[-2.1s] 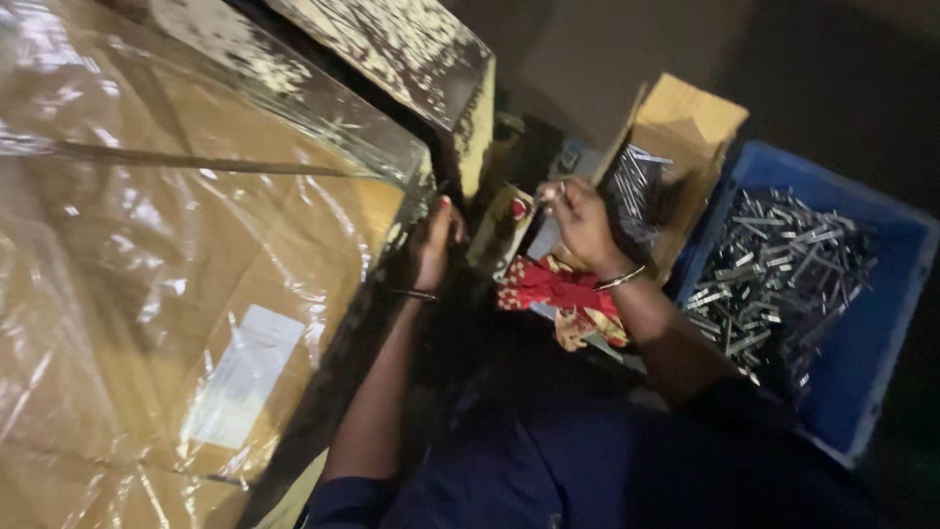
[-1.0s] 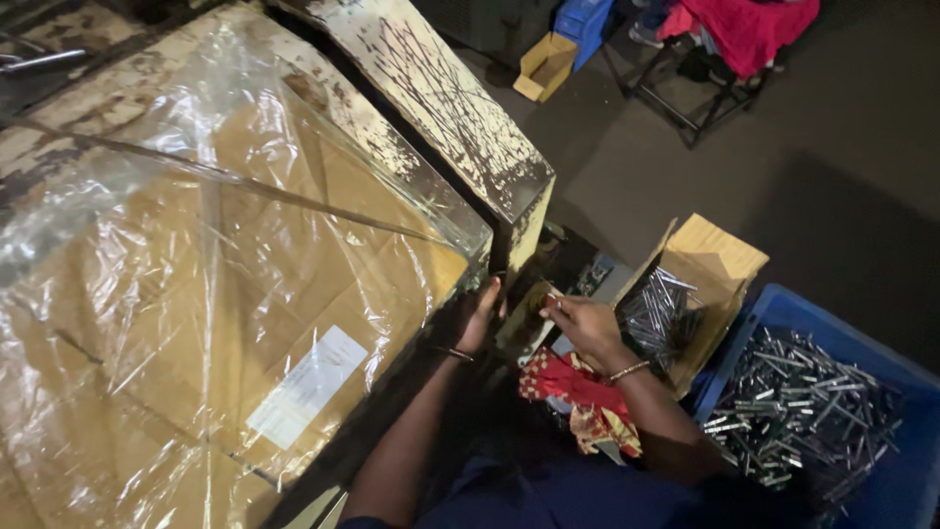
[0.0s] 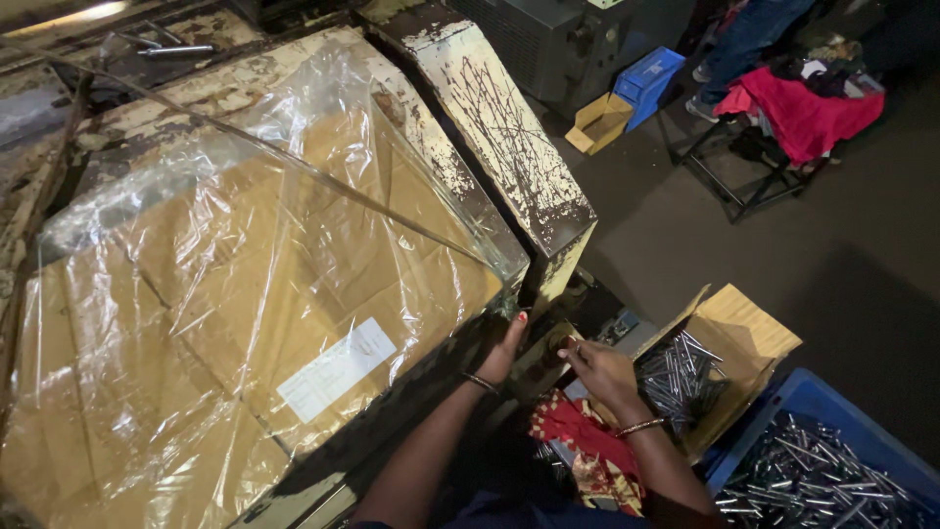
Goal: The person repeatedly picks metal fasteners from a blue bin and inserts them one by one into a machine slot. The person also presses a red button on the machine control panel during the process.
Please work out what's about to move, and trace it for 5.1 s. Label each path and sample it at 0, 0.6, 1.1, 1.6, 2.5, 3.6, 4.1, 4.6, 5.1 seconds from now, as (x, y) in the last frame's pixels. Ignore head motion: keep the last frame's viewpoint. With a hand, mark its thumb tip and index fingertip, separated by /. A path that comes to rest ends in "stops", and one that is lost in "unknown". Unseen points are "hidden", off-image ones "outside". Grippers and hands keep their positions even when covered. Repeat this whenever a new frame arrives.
sliding machine door covered with cardboard and plastic: (261, 287) (259, 292) (258, 289) (257, 288) (259, 288) (252, 294) (244, 291) (245, 283) (204, 295)
steel pin: (571, 345) (568, 346) (568, 349) (568, 350) (566, 351) (570, 345) (569, 347) (569, 348) (606, 314)
left hand: (525, 317)/(515, 334) (517, 319)/(516, 302) (520, 310)/(528, 344) (517, 313)/(515, 344) (520, 315)/(516, 347) (517, 314)/(514, 346) (513, 316)/(512, 344) (509, 315)/(512, 339) (492, 364)/(498, 337)
right hand: (562, 354)/(574, 350) (557, 355)/(566, 353) (557, 361)/(570, 363) (555, 363)/(567, 359) (553, 362)/(574, 367) (551, 366)/(570, 369) (549, 369)/(568, 380) (554, 366)/(569, 367) (607, 317)/(610, 321)

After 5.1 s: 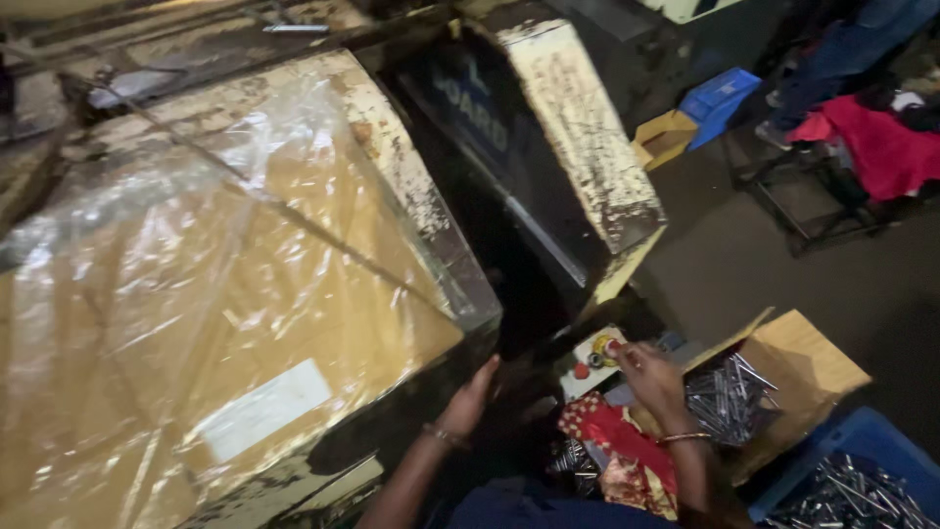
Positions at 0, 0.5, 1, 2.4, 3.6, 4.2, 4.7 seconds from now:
sliding machine door covered with cardboard and plastic: (213, 287) (260, 255) (247, 275) (242, 278) (225, 349) stops
steel pin: (613, 350) (570, 317) (452, 210) (425, 182) hidden (418, 189) (425, 189)
steel pin: hidden hidden (424, 187) (443, 213) hidden (451, 228) (455, 229)
left hand: (486, 385)/(496, 358) (439, 432)/(448, 441) (472, 459)/(473, 467) (478, 453)/(476, 461) (374, 509)/(376, 496) (371, 504)/(364, 509) (366, 490)/(358, 505)
right hand: (612, 353)/(617, 357) (562, 303)/(560, 313) (441, 189)/(433, 195) (431, 173)/(432, 176) (418, 177)/(411, 176) (423, 200)/(420, 184) (423, 202)/(420, 182)

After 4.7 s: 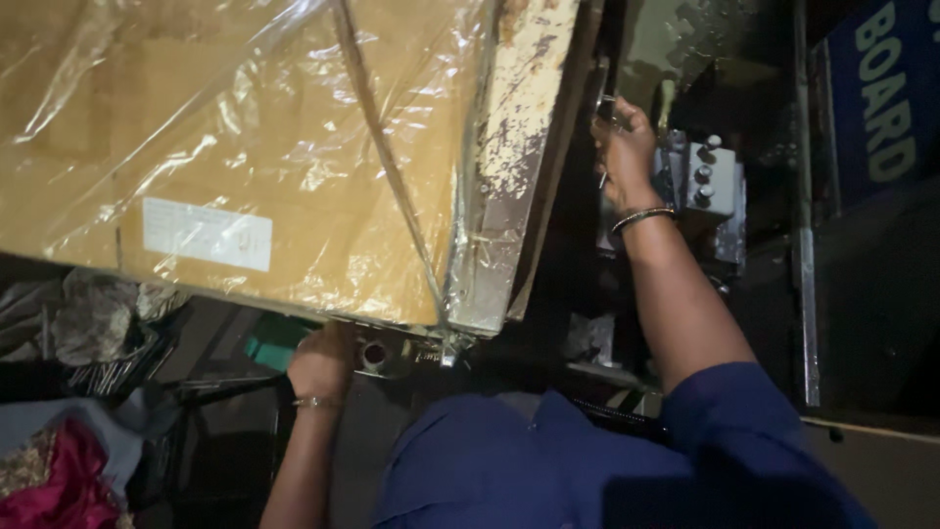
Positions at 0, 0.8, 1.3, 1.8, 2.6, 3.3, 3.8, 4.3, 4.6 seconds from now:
sliding machine door covered with cardboard and plastic: (250, 118) (303, 81) (384, 110) (372, 146) (354, 154) (404, 174) (417, 182) (432, 165) (431, 166)
steel pin: (604, 179) (609, 167) hidden hidden (566, 467) outside outside outside hidden
left hand: (346, 330)/(336, 333) (497, 386)/(499, 383) (514, 381)/(516, 375) (537, 390)/(543, 386) (543, 372)/(567, 375) (547, 331)/(565, 351) (541, 340)/(560, 340) (539, 318)/(561, 323) (538, 313)/(558, 304)
right hand: (594, 125)/(613, 99) (616, 111)/(614, 112) (586, 327)/(588, 325) (585, 454)/(612, 439) (550, 462)/(563, 454) outside outside outside outside

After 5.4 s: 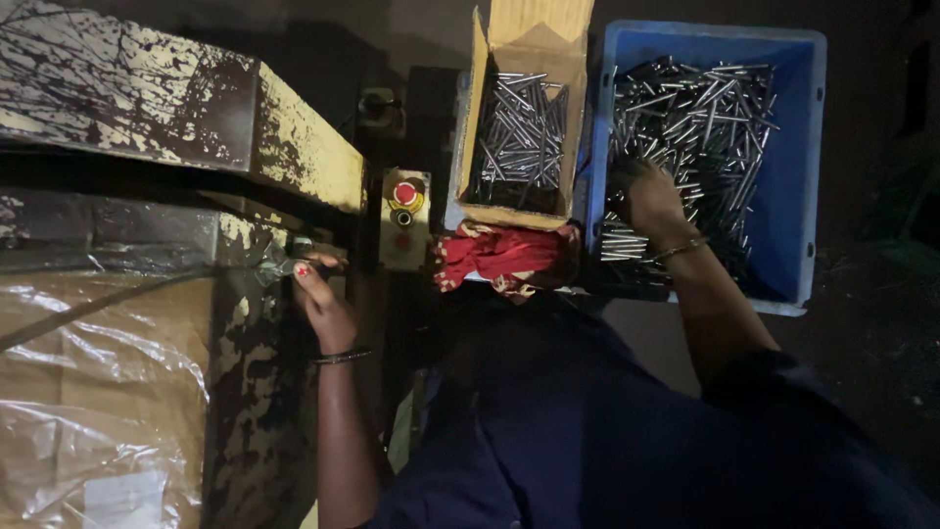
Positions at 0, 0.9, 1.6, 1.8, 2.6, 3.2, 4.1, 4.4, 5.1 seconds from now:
sliding machine door covered with cardboard and plastic: (103, 382) (102, 381) (41, 405) (19, 398) outside outside outside outside outside
steel pin: hidden hidden (588, 141) (497, 179) (469, 191) (433, 227) (437, 239) (438, 244) (452, 253)
left hand: (301, 266)/(329, 262) (309, 263)/(332, 258) (301, 261)/(326, 253) (312, 262)/(329, 248) (299, 250)/(327, 257) (325, 259)/(347, 280) (322, 268)/(335, 250) (322, 262)/(336, 246) (339, 265)/(363, 288)
right hand: (615, 200)/(615, 180) (665, 178)/(656, 176) (586, 144)/(595, 115) (495, 181)/(495, 171) (463, 197)/(467, 187) (439, 235)/(437, 223) (450, 242)/(447, 224) (447, 249)/(447, 237) (461, 256)/(453, 249)

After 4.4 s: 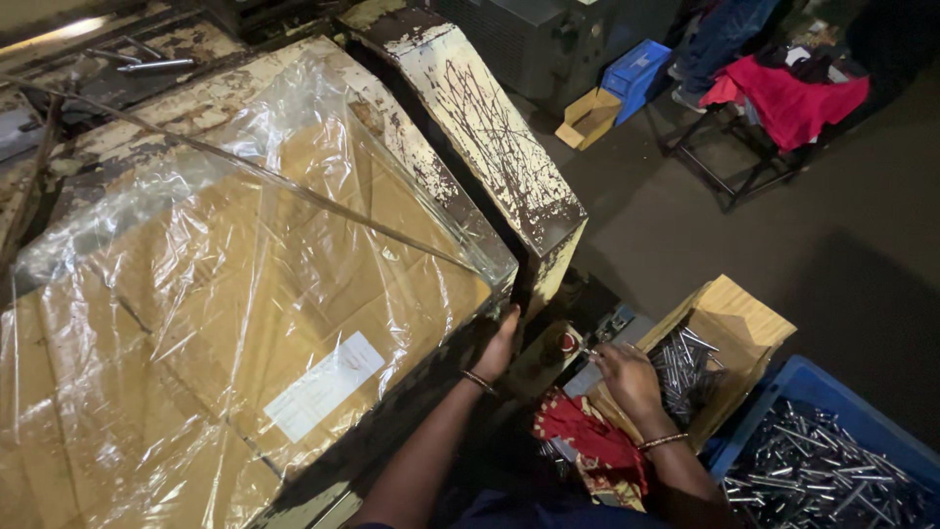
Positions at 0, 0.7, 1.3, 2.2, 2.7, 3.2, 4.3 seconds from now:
sliding machine door covered with cardboard and plastic: (242, 297) (250, 308) (242, 300) (249, 303) (251, 300) (252, 301) (164, 351)
steel pin: (587, 351) (594, 365) (596, 366) (594, 363) (591, 367) (591, 365) (561, 272)
left hand: (516, 307)/(522, 306) (519, 318)/(521, 344) (515, 324)/(522, 336) (527, 320)/(520, 342) (527, 320)/(519, 318) (526, 319)/(520, 315) (461, 420)/(462, 407)
right hand: (593, 359)/(597, 351) (599, 371)/(596, 363) (594, 368)/(594, 361) (595, 370)/(599, 365) (592, 372)/(598, 367) (591, 373)/(595, 368) (559, 273)/(548, 264)

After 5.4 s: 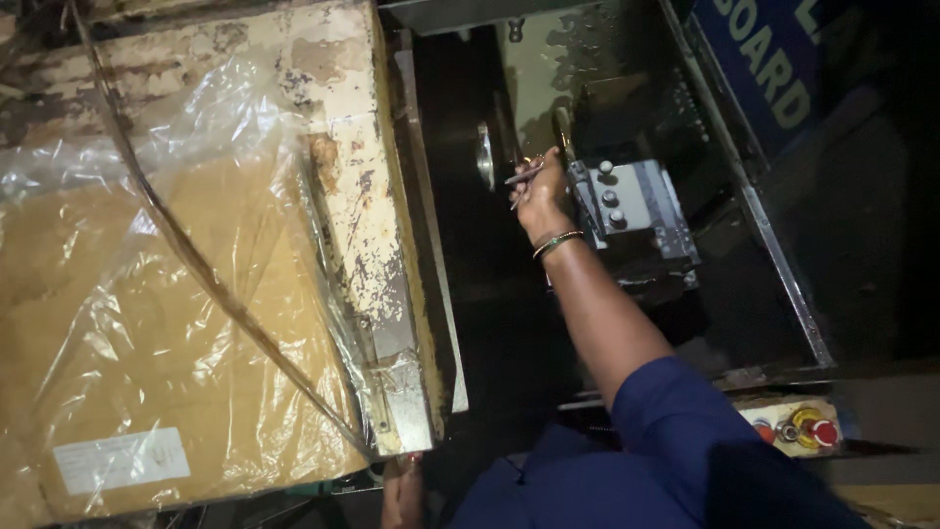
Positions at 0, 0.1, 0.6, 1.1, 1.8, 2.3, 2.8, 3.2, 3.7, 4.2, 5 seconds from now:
sliding machine door covered with cardboard and plastic: (162, 287) (160, 289) (146, 296) (140, 281) (151, 267) (151, 267) (151, 267) (151, 267) (218, 275) (268, 258) (342, 275)
steel pin: (523, 176) (520, 170) (507, 205) (518, 223) hidden hidden hidden hidden hidden hidden outside
steel pin: (519, 200) (517, 195) (501, 156) (500, 155) (503, 154) (506, 152) (505, 150) (506, 153) (506, 153) hidden hidden
left hand: (418, 466)/(411, 449) (418, 466)/(410, 448) (421, 463)/(413, 442) (412, 463)/(418, 443) (352, 472)/(355, 465) (351, 468)/(346, 468) (348, 456)/(347, 464) (403, 485)/(385, 470) (457, 472)/(441, 473) (461, 474)/(448, 468) (554, 475)/(529, 477)
right hand: (556, 146)/(535, 164) (551, 144)/(533, 157) (506, 145)/(502, 160) (512, 162)/(509, 156) (487, 180)/(513, 149) (487, 180)/(514, 146) (488, 181)/(514, 148) (492, 193)/(517, 155) (615, 380)/(618, 352) (641, 471)/(677, 450) outside

